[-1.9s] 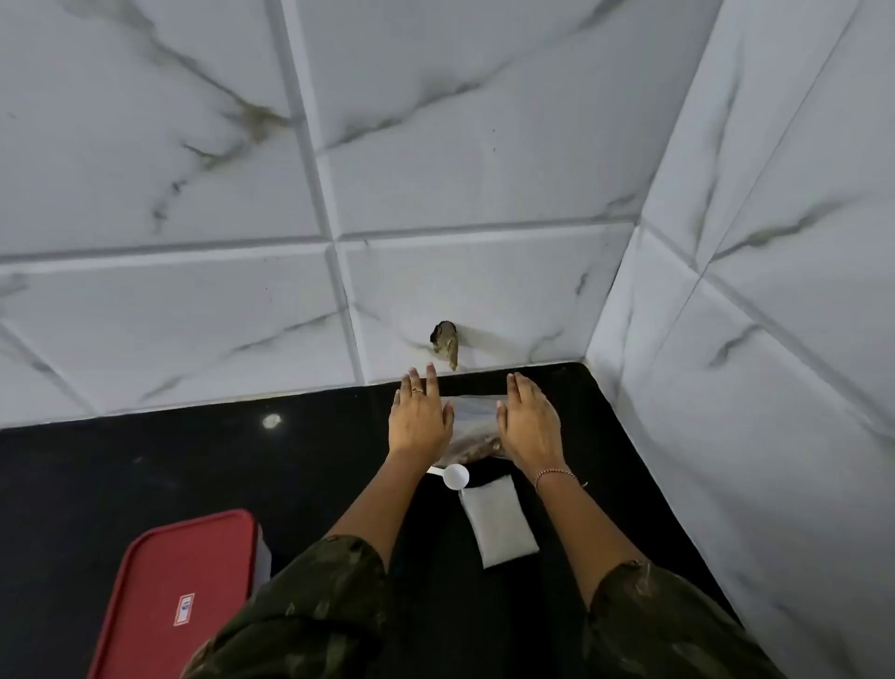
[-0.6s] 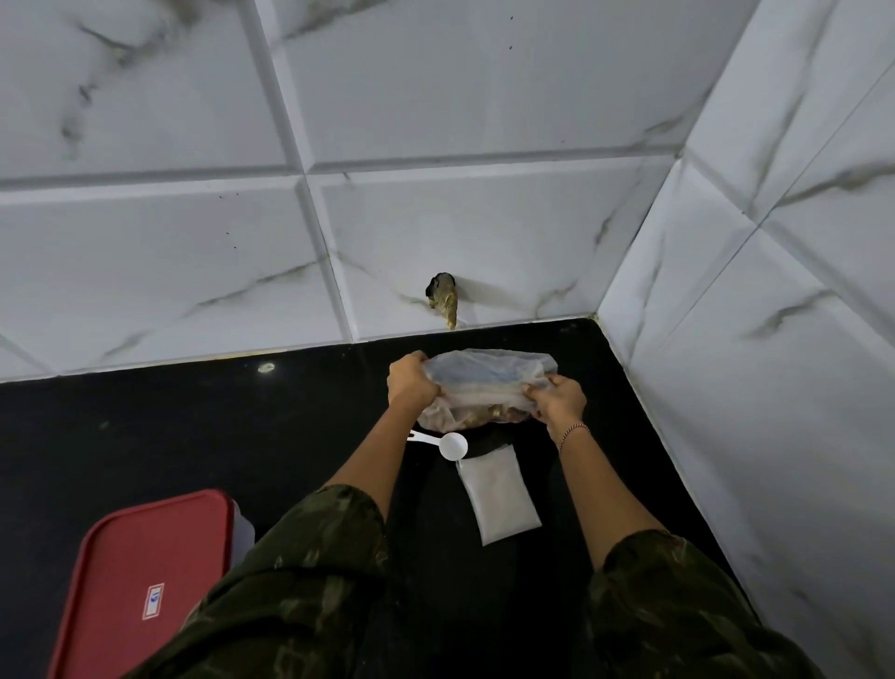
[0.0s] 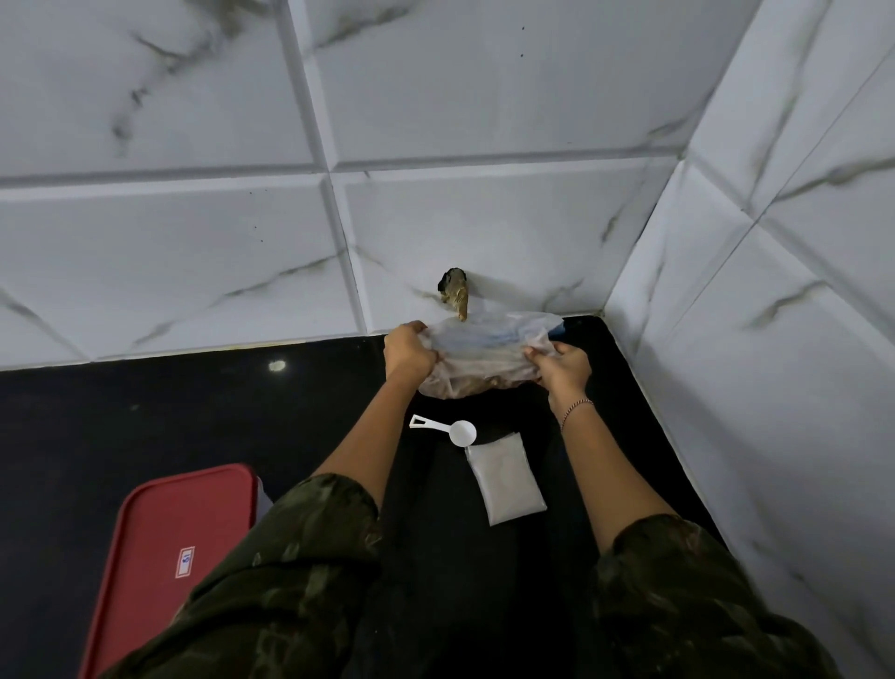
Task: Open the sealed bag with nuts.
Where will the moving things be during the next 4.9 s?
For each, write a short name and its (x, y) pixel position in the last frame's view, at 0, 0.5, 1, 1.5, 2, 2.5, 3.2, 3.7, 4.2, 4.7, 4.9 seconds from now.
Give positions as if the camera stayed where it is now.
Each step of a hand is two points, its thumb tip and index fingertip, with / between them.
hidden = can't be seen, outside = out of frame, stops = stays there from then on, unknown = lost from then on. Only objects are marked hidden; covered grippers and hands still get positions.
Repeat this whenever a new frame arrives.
large zip bag of nuts: (485, 354) (454, 388) (424, 474) (421, 540) (421, 549) (425, 564) (424, 550) (416, 540) (409, 567) (404, 587) (400, 597)
left hand: (430, 352)/(424, 334) (397, 386)/(384, 363) (358, 467)/(351, 442) (357, 508)/(363, 485) (355, 493)/(377, 472) (394, 476)/(423, 453) (400, 515)/(353, 473) (389, 527)/(353, 493) (387, 472)/(412, 475) (366, 466)/(396, 487) (372, 470)/(406, 483)
right hand: (522, 354)/(530, 349) (501, 384)/(510, 373) (478, 474)/(484, 465) (460, 569)/(464, 555) (443, 596)/(450, 587) (405, 626)/(417, 627) (454, 565)/(483, 557) (447, 552)/(443, 518) (417, 535)/(430, 471) (400, 513)/(386, 499) (374, 519)/(380, 505)

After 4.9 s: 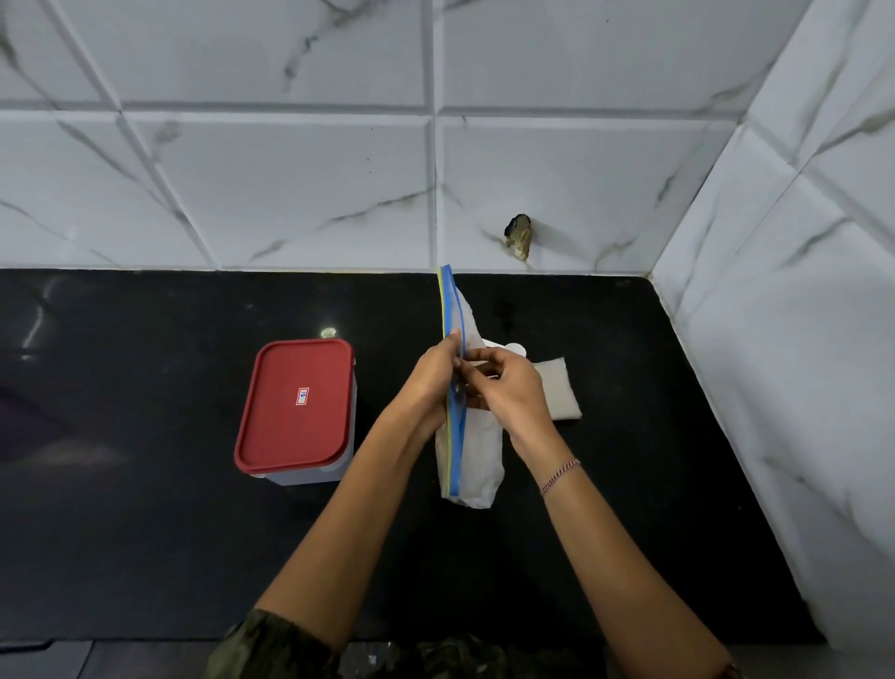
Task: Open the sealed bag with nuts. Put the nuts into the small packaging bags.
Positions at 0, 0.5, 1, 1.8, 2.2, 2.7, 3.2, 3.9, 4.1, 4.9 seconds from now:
large zip bag of nuts: (470, 417) (471, 397) (467, 416) (466, 420) (469, 412) (461, 427) (467, 426) (464, 432) stops
left hand: (455, 331)/(479, 346) (426, 351)/(434, 346) (410, 368)/(428, 358) (441, 366)/(445, 376) (457, 374)/(417, 369) (433, 442)/(421, 447) (438, 450)/(441, 446) (418, 458)/(429, 450) (415, 453)/(422, 438) (428, 391)/(428, 406)
right hand: (456, 359)/(459, 355) (529, 366)/(517, 358) (532, 376)/(520, 359) (518, 356)/(501, 382) (489, 376)/(530, 365) (485, 462)/(515, 441) (480, 443)/(486, 455) (512, 456)/(503, 443) (505, 459)/(494, 437) (504, 393)/(496, 395)

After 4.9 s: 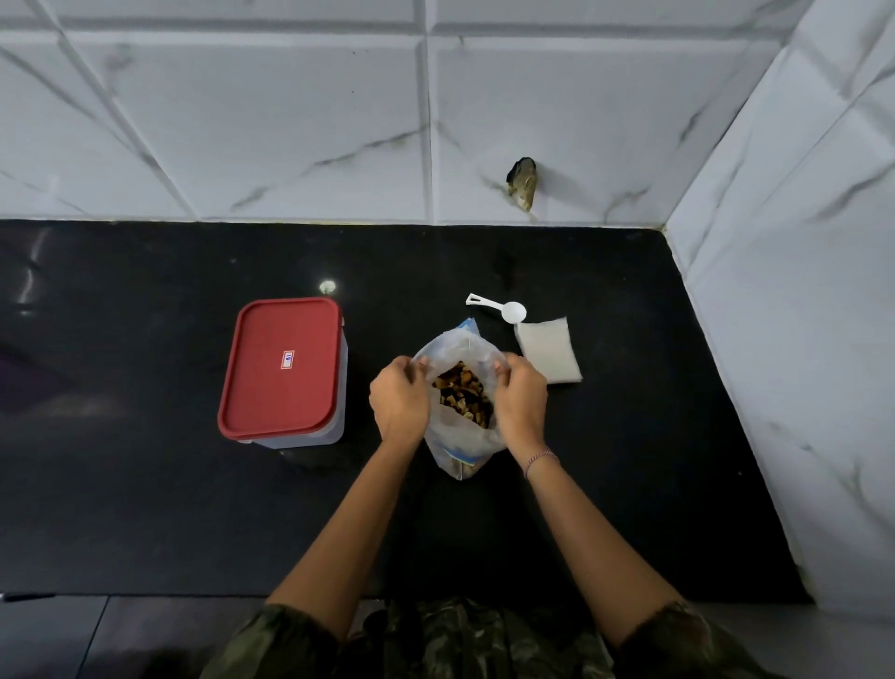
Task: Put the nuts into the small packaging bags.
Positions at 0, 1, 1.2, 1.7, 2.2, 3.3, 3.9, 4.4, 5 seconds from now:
large zip bag of nuts: (461, 400) (462, 401) (462, 400) (461, 402) (472, 412) (491, 428) stops
left hand: (420, 354)/(420, 370) (444, 335)/(404, 325) (448, 387)/(400, 371) (417, 421)/(418, 422) (426, 435)/(446, 426) (463, 351)/(466, 362) (466, 358)/(466, 358) (457, 399)/(445, 383) (450, 400)/(429, 405)
right hand: (501, 357)/(493, 359) (500, 338)/(496, 351) (498, 370)/(537, 368) (497, 432)/(495, 432) (522, 448)/(508, 435) (525, 359)/(517, 362) (526, 354)/(525, 351) (535, 403)/(546, 398) (535, 416)/(549, 416)

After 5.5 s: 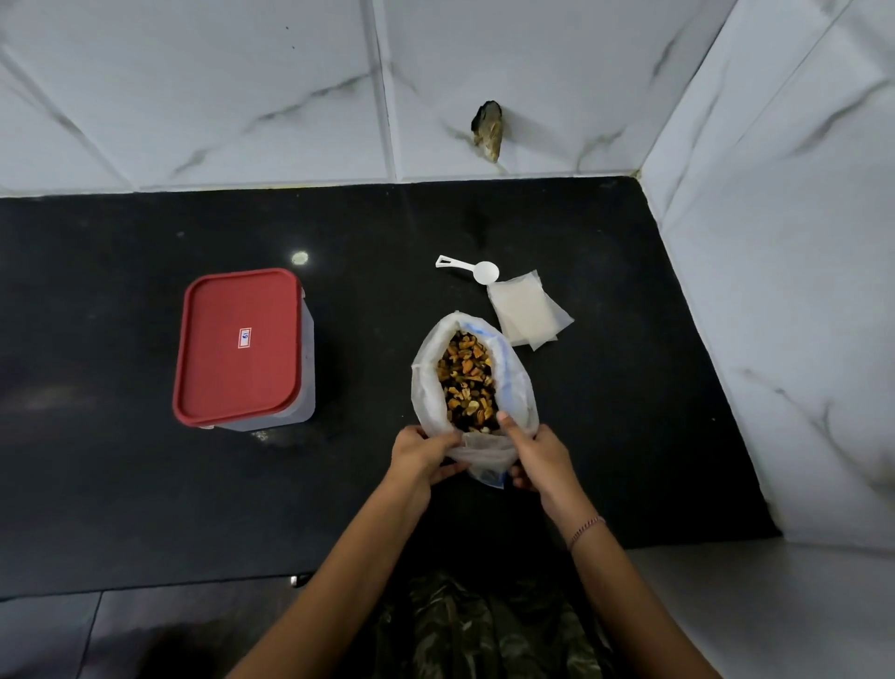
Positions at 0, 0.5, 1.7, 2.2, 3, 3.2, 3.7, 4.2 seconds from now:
small clear packaging pouch: hidden hidden hidden hidden (526, 308) (528, 309) (527, 299) (482, 270)
left hand: (464, 439)/(445, 431) (458, 453)/(446, 459) (419, 365)/(427, 381) (474, 375)/(454, 335) (501, 290)/(495, 276) (498, 296)/(495, 290) (517, 275)/(515, 269) (458, 258)/(459, 257)
right hand: (499, 411)/(510, 434) (495, 445)/(503, 450) (522, 361)/(512, 371) (477, 370)/(482, 328) (539, 298)/(554, 283) (537, 301)/(549, 288) (538, 285)/(542, 280) (482, 246)/(497, 219)

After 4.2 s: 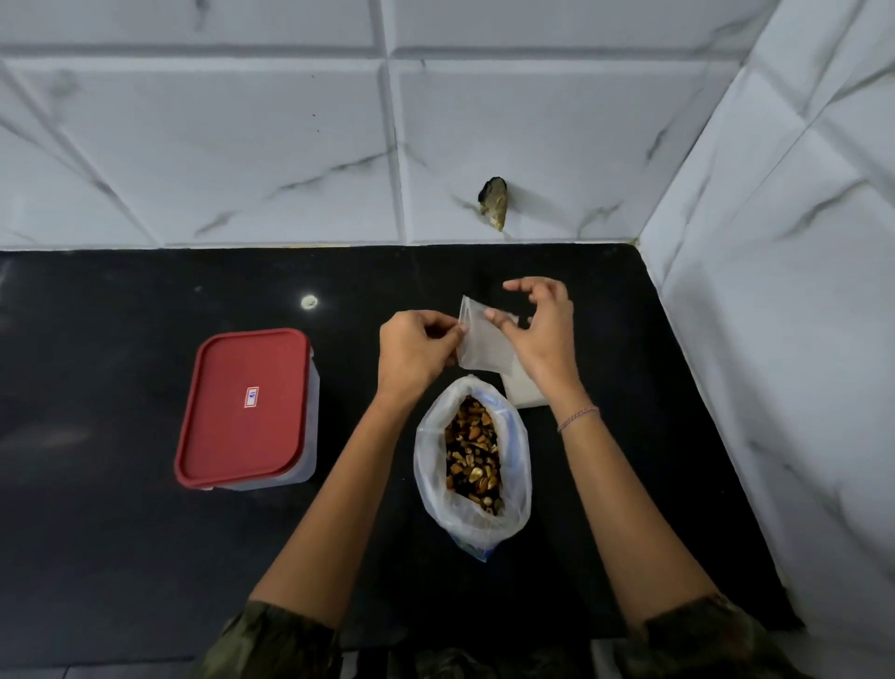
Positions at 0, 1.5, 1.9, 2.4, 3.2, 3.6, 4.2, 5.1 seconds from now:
small clear packaging pouch: (487, 337) (401, 404) (393, 400) (381, 393) (390, 385) (391, 391) (396, 426) (411, 478)
white plastic measuring spoon: (474, 329) (474, 329) (474, 329) (474, 329) (474, 329) (468, 328) (474, 336) (496, 426)
left hand: (463, 326)/(464, 324) (427, 422)/(410, 373) (426, 411)/(408, 383) (414, 393)/(397, 376) (430, 391)/(405, 359) (430, 397)/(403, 367) (441, 437)/(412, 401) (448, 488)/(425, 448)
right hand: (486, 314)/(501, 289) (407, 392)/(412, 385) (397, 393)/(413, 393) (382, 422)/(372, 394) (464, 307)/(462, 296) (458, 333)/(455, 319) (484, 311)/(484, 313) (506, 421)/(516, 408)

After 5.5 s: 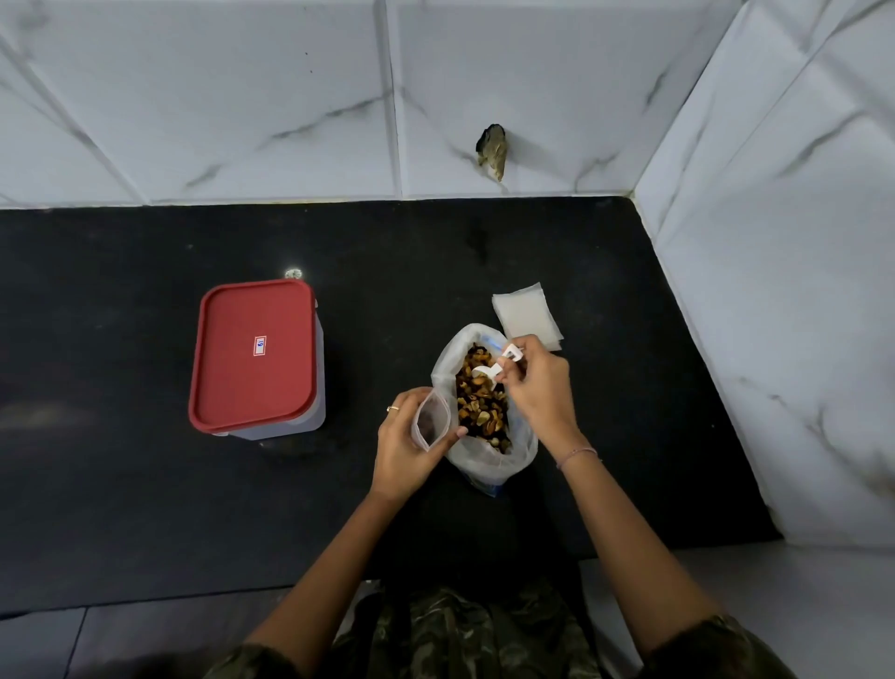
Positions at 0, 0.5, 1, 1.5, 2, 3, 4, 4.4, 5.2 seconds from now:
small clear packaging pouch: (431, 420) (438, 424) (433, 417) (422, 393) (424, 381) (426, 368) (430, 430) (429, 422) (421, 423)
white plastic measuring spoon: (496, 367) (495, 373) (515, 372) (495, 359) (449, 367) (471, 355) (490, 407) (487, 412) (508, 396)
left hand: (465, 427)/(439, 394) (469, 429)/(443, 401) (464, 423)/(438, 394) (460, 392)/(430, 373) (458, 380)/(428, 370) (455, 372)/(428, 356) (457, 430)/(438, 419) (455, 425)/(439, 420) (448, 423)/(434, 415)
right hand: (503, 359)/(508, 344) (509, 360)/(513, 353) (538, 369)/(542, 365) (520, 364)/(512, 365) (472, 353)/(483, 345) (495, 363)/(508, 359) (504, 394)/(516, 386) (496, 406)/(508, 390) (527, 405)/(530, 401)

